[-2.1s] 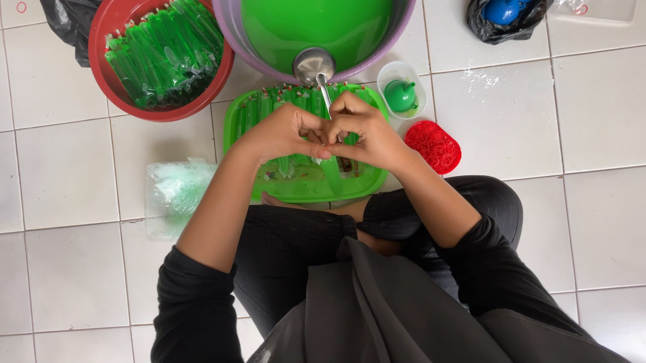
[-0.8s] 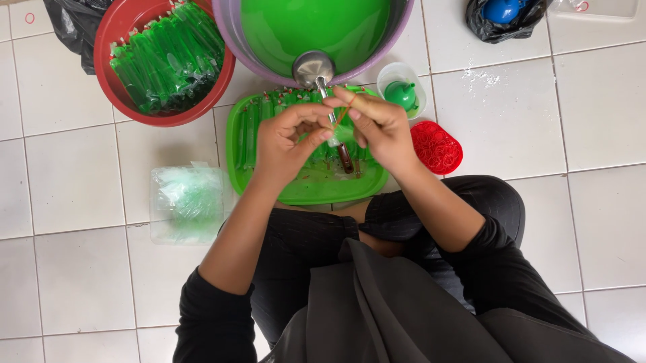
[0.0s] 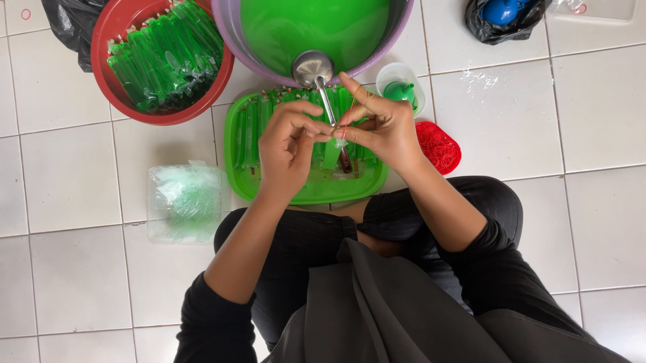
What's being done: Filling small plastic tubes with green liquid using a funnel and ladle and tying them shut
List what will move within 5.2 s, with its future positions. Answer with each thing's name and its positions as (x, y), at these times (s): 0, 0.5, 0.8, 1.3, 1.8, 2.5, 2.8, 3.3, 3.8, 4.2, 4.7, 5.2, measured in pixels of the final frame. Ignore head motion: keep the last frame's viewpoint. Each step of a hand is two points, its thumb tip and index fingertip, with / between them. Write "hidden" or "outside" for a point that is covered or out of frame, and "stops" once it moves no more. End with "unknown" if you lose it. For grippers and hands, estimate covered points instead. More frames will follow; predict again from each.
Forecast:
plastic tube filled with green liquid: (332, 152) (331, 159) (327, 154) (326, 143) (340, 123) (334, 155) (336, 178) (363, 135) (350, 120) (357, 147) (339, 150) (302, 131)
red rubber band: (336, 128) (324, 140) (318, 146) (323, 113) (326, 105) (340, 104) (347, 103) (358, 102) (360, 86) (362, 104) (353, 119) hidden
left hand: (313, 125)/(320, 130) (311, 136)/(304, 143) (293, 150)/(309, 159) (326, 118)/(335, 105) (336, 112)/(336, 97) (340, 141)/(340, 140) (337, 158)/(333, 158) (357, 109)/(356, 114) (346, 107)/(345, 111) (363, 130)/(352, 120) (354, 131)/(326, 115) (286, 102)/(281, 103)
right hand: (333, 136)/(342, 82) (332, 139)/(338, 119) (328, 142)/(350, 129) (326, 133)/(352, 124) (330, 139)/(343, 98) (342, 133)/(333, 133) (333, 149)/(332, 150) (373, 95)/(377, 94) (373, 91)/(370, 55) (354, 101)/(365, 57) (345, 115)/(356, 68) (318, 160)/(310, 125)

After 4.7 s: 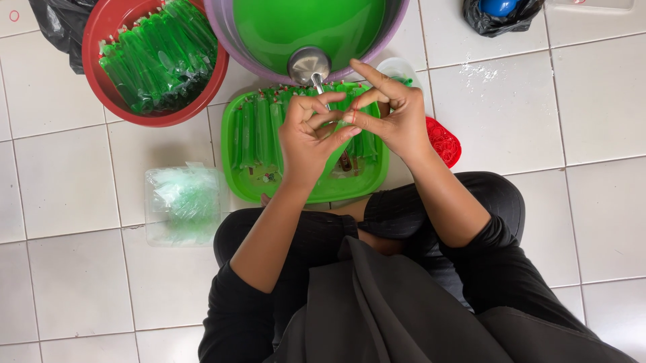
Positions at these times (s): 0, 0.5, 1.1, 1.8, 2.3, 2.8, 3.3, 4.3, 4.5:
plastic tube filled with green liquid: (339, 149) (301, 130) (313, 119) stops
left hand: (354, 130)/(325, 114) (283, 101)/(278, 102) (295, 139)/(279, 122) (299, 133)/(288, 122) (270, 120)/(265, 120) (245, 138)/(262, 132) (251, 128)/(265, 125) (326, 142)/(310, 116) (301, 134)/(280, 111)
right hand: (344, 113)/(355, 65) (317, 160)/(308, 124) (316, 158)/(316, 130) (361, 203)/(345, 204) (477, 181)/(488, 169) (486, 256)/(470, 232) (589, 359)/(560, 331) (473, 183)/(468, 187) (447, 163)/(458, 162)

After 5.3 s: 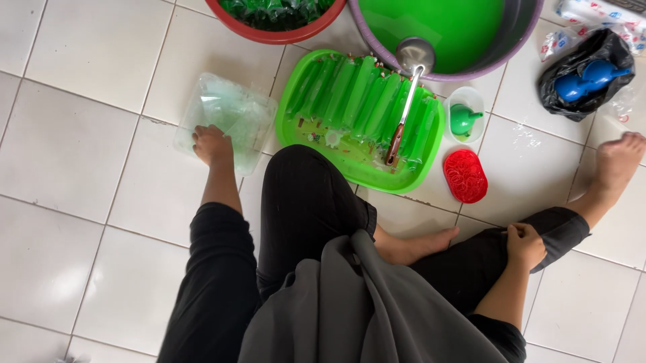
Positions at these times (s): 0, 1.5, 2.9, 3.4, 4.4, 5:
clear plastic tube sleeve: hidden (214, 173) (434, 141) (434, 143) (403, 163) hidden
green plastic funnel: (462, 119) (455, 126) (517, 111) (496, 101) (417, 126) (337, 143)
left hand: (227, 136)/(215, 133) (205, 172)/(205, 173) (427, 140)/(421, 139) (423, 132)/(427, 134) (397, 149)/(399, 138) (331, 159)/(327, 152)
right hand: (512, 224)/(513, 224) (461, 128)/(468, 116) (472, 138)/(540, 113) (465, 134)/(505, 100) (433, 140)/(446, 128) (385, 154)/(383, 134)

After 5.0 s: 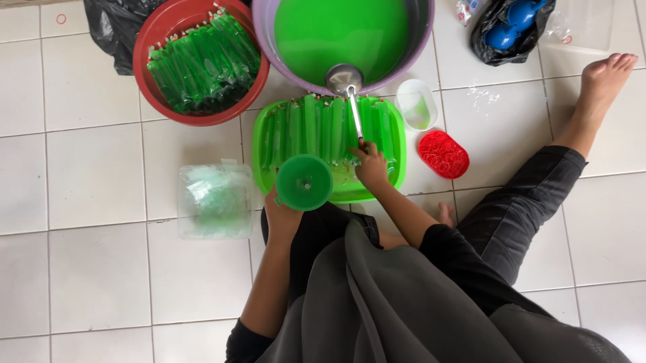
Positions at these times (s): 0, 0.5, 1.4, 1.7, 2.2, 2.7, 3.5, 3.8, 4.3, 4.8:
green plastic funnel: (304, 183) (299, 168) (304, 162) (306, 162) (315, 165) (309, 173) (308, 158) (310, 164) (314, 170) (307, 169)
metal ladle with wooden handle: (354, 109) (360, 87) (323, 6) outside (399, 37) (337, 83) (370, 4) (396, 23) (352, 80) (322, 27)
left hand: (305, 198)/(298, 193) (299, 173)/(293, 173) (305, 169)/(300, 162) (304, 169)/(302, 163) (315, 173)/(311, 174) (314, 182)/(311, 177) (311, 166)/(307, 164) (312, 174)/(309, 169) (315, 181)/(311, 174) (311, 178)/(305, 168)
right hand: (361, 167)/(351, 151) (383, 109)/(376, 99) (341, 33)/(341, 21) (381, 18)/(378, 11) (416, 59)/(413, 63) (366, 111)/(356, 93) (393, 39)/(382, 21) (410, 62)/(405, 43) (374, 105)/(367, 91) (348, 61)/(339, 39)

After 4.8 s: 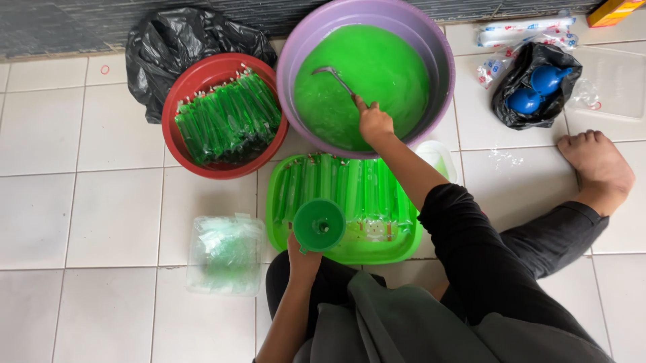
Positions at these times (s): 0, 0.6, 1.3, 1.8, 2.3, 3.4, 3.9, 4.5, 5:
metal ladle with wooden handle: (343, 85) (411, 68) (352, 130) (376, 58) (422, 104) (383, 68) (418, 88) (370, 144) (375, 83)
left hand: (322, 234)/(317, 224) (329, 234)/(325, 230) (330, 241)/(325, 234) (324, 237)/(320, 231) (329, 241)/(323, 238) stops
right hand: (367, 118)/(359, 97) (422, 102)/(422, 84) (377, 155)/(372, 140) (395, 94)/(392, 77) (434, 122)/(436, 119) (405, 108)/(404, 80) (430, 118)/(432, 102) (387, 146)/(384, 148) (395, 122)/(397, 104)

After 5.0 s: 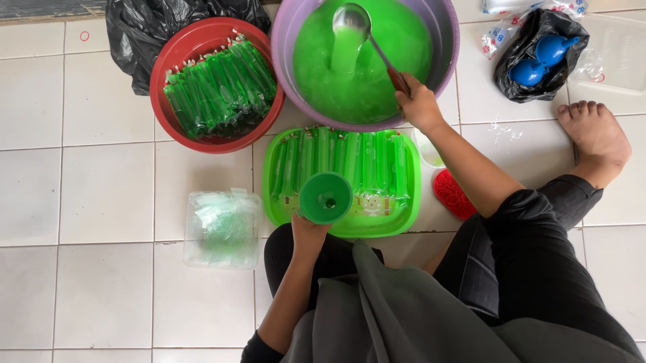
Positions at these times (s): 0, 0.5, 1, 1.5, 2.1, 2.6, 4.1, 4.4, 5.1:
clear plastic tube sleeve: hidden (314, 194) (318, 136) (306, 155) (346, 119) (355, 107) (334, 114) stops
green plastic funnel: (326, 198) (300, 155) (331, 101) (352, 90) (354, 66) (346, 59) (324, 60) (324, 61) (333, 72)
metal ladle with wooden handle: (378, 49) (407, 65) (398, 90) (420, 75) (425, 68) (420, 68) (389, 86) (399, 76) (393, 75)
left hand: (331, 210)/(323, 209) (308, 177)/(307, 171) (322, 123)/(317, 117) (343, 110)/(339, 103) (352, 85)/(345, 79) (354, 75)/(347, 79) (327, 86)/(326, 86) (327, 88)/(325, 87) (335, 89)/(331, 87)
right hand: (397, 92)/(399, 73) (426, 100)/(432, 86) (431, 95)/(427, 101) (472, 83)/(460, 89) (489, 115)/(473, 96) (476, 156)/(477, 117) (410, 115)/(413, 105) (428, 99)/(425, 94) (459, 122)/(444, 104)

